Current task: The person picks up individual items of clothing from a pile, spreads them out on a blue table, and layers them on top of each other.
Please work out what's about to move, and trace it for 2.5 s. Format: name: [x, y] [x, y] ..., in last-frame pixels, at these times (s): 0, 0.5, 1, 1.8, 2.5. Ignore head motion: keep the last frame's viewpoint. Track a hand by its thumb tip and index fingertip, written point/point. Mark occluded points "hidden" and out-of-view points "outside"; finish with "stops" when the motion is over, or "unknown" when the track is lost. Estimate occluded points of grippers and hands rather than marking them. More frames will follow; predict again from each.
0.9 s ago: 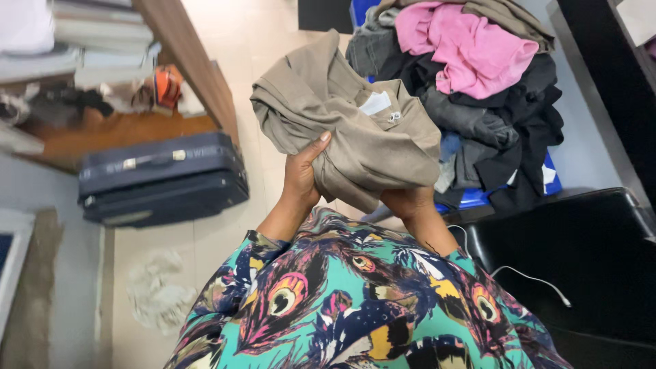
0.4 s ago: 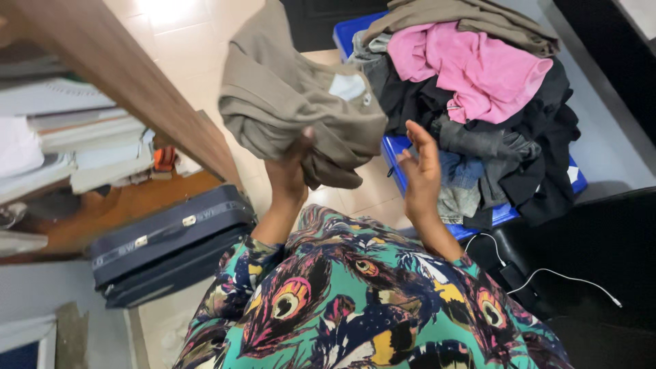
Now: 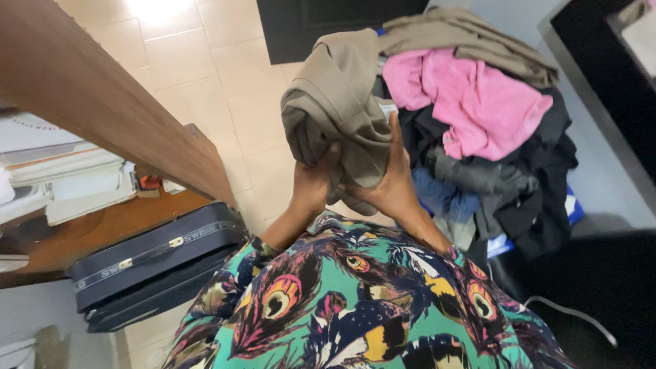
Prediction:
khaki garment with white label: [338, 108] [376, 60] [485, 14] [495, 49] [497, 57]
left hand: [336, 150]/[330, 132] [343, 91]/[357, 79] [425, 37]/[443, 31] [439, 83]/[467, 47] [442, 83]/[467, 49]
right hand: [340, 188]/[399, 110] [394, 112]/[418, 68] [502, 47]/[541, 10] [437, 103]/[485, 76] [434, 106]/[482, 82]

